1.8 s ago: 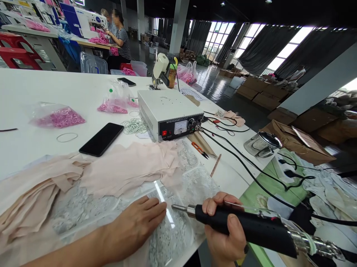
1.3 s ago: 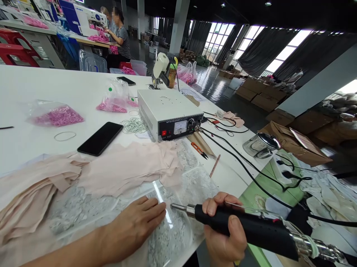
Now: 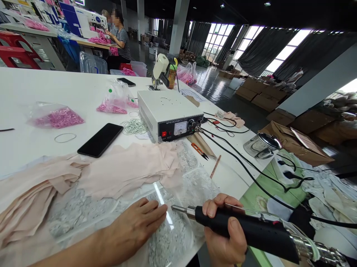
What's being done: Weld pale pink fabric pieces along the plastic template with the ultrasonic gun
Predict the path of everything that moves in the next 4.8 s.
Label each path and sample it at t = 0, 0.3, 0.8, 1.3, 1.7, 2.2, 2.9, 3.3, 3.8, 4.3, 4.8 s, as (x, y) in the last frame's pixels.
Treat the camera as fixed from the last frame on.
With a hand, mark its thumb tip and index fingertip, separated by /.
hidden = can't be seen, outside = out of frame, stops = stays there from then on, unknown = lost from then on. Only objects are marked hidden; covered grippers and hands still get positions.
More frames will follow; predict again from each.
black ultrasonic welding gun: (252, 231) (249, 229) (245, 225) (256, 234) (250, 232) (249, 233) (245, 230) (245, 231) (245, 228) stops
left hand: (155, 219)/(172, 220) (157, 220)/(168, 220) (157, 220)/(170, 222) (157, 220)/(168, 222) (156, 217)/(168, 219) (157, 218)/(168, 219) (153, 218)/(168, 218) (140, 226)/(166, 224) (131, 233)/(158, 231) (133, 229)/(158, 222) (135, 230)/(161, 230)
right hand: (234, 215)/(224, 203) (231, 213)/(223, 202) (226, 209)/(221, 206) (235, 217)/(228, 208) (229, 216)/(223, 209) (229, 216)/(223, 211) (227, 214)/(221, 208) (227, 213)/(221, 207) (226, 212)/(220, 206) (227, 212)/(221, 204) (228, 211)/(221, 204)

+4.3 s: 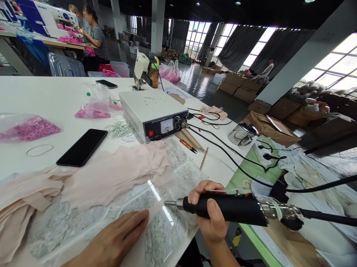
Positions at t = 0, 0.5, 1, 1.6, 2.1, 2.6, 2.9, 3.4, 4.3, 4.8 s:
black ultrasonic welding gun: (227, 208) (227, 208) (227, 207) (227, 208) (226, 207) (221, 218) (218, 218) (227, 216) (223, 203) (222, 206)
left hand: (126, 233)/(151, 220) (129, 234)/(156, 227) (124, 232)/(153, 225) (130, 230)/(155, 224) (136, 227)/(155, 222) stops
right hand: (211, 197)/(206, 192) (212, 196)/(207, 191) (211, 197)/(207, 191) (211, 197)/(206, 190) (211, 196)/(206, 191) (206, 209)/(200, 201) (201, 209)/(197, 202) (208, 204)/(204, 199) (209, 193)/(204, 189) (208, 196)/(203, 190)

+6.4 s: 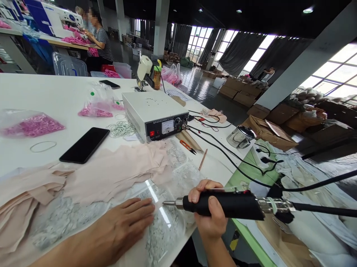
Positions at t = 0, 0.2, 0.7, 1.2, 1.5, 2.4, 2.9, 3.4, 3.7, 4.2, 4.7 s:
black ultrasonic welding gun: (225, 205) (225, 204) (228, 207) (235, 213) (235, 210) (240, 207) (239, 200) (240, 202) (242, 203) (242, 208) (245, 210)
sheer pale pink fabric piece: (126, 251) (127, 253) outside outside outside outside outside outside outside outside outside
left hand: (140, 226)/(157, 220) (136, 231)/(153, 222) outside/(129, 260) outside/(126, 256) outside/(133, 252) (133, 250)/(143, 222) (131, 253)/(141, 225) (143, 244)/(151, 217) (141, 247)/(149, 222) (143, 249)/(152, 219) (145, 252)/(150, 222)
right hand: (211, 195)/(207, 191) (210, 193)/(207, 190) (213, 196)/(209, 191) (216, 201)/(212, 196) (216, 200)/(212, 194) (221, 206)/(212, 196) (223, 200)/(214, 191) (222, 204)/(213, 195) (225, 205)/(215, 195) (226, 213)/(215, 200) (228, 211)/(219, 201)

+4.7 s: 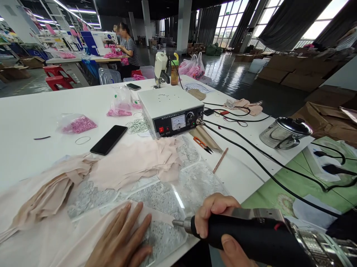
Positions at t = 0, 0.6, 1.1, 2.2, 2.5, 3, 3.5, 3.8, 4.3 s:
black ultrasonic welding gun: (254, 240) (257, 243) (252, 237) (205, 214) (199, 212) (196, 211) (183, 208) (192, 211) (203, 216)
sheer pale pink fabric piece: (88, 240) (92, 239) (93, 239) (97, 246) (96, 246) (93, 245) (90, 245) (93, 243) (91, 241)
left hand: (144, 244)/(151, 217) (153, 244)/(160, 216) (159, 244)/(166, 218) (165, 255)/(167, 218) (166, 253)/(165, 218) (165, 251)/(164, 219) (164, 241)/(164, 218) (161, 242)/(165, 220) (159, 247)/(162, 220)
right hand: (227, 234)/(216, 216) (227, 236)/(217, 218) (235, 234)/(221, 216) (194, 213)/(187, 210) (187, 211)/(181, 204) (181, 209)/(176, 202) (168, 207)/(165, 201) (178, 208)/(172, 200) (183, 209)/(180, 202)

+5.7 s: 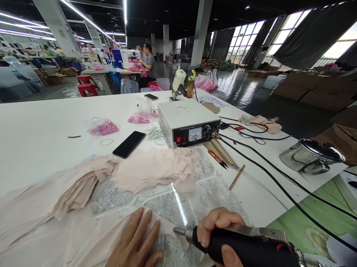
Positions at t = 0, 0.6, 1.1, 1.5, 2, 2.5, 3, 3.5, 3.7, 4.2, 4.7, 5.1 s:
black ultrasonic welding gun: (248, 251) (243, 245) (239, 241) (212, 227) (206, 225) (201, 220) (220, 227) (248, 263) (238, 250) outside outside outside
sheer pale pink fabric piece: (103, 241) (101, 243) (105, 246) (102, 247) (103, 245) (105, 244) (103, 247) (112, 261) (114, 245) (106, 256) (107, 254) (113, 246)
left hand: (156, 248)/(160, 222) (159, 249)/(166, 224) (161, 248)/(165, 224) (163, 249)/(164, 223) (162, 250)/(164, 222) (164, 251)/(164, 224) (158, 242)/(164, 224) (141, 209)/(151, 208) (157, 211)/(158, 198) (123, 216)/(127, 216) (152, 221)/(164, 221) (157, 220)/(157, 227)

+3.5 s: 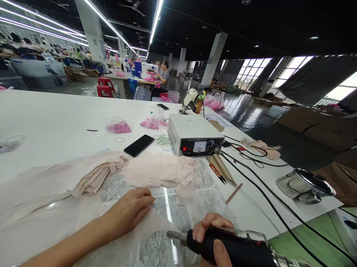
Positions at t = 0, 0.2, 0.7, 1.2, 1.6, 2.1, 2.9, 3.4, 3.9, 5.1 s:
black ultrasonic welding gun: (237, 251) (230, 241) (237, 262) outside outside outside outside outside outside outside
sheer pale pink fabric piece: (114, 243) (116, 231) (108, 239) (111, 236) (116, 230) (115, 230) (116, 228) (116, 227) (117, 228) (115, 232)
left hand: (144, 203)/(153, 204) (158, 209)/(160, 197) (128, 206)/(129, 209) (152, 216)/(163, 218) (157, 217)/(156, 223) (157, 217)/(154, 223) (158, 218)/(153, 230) (158, 218)/(155, 229) (154, 222)/(160, 237) (153, 226)/(159, 238)
right hand: (221, 237)/(212, 227) (213, 223)/(211, 214) (228, 248)/(218, 237) (231, 256)/(223, 243) (230, 260)/(223, 246) (226, 257)/(220, 243) (228, 261)/(221, 245) (225, 258)/(217, 243) (226, 264)/(218, 247) (224, 266)/(216, 246)

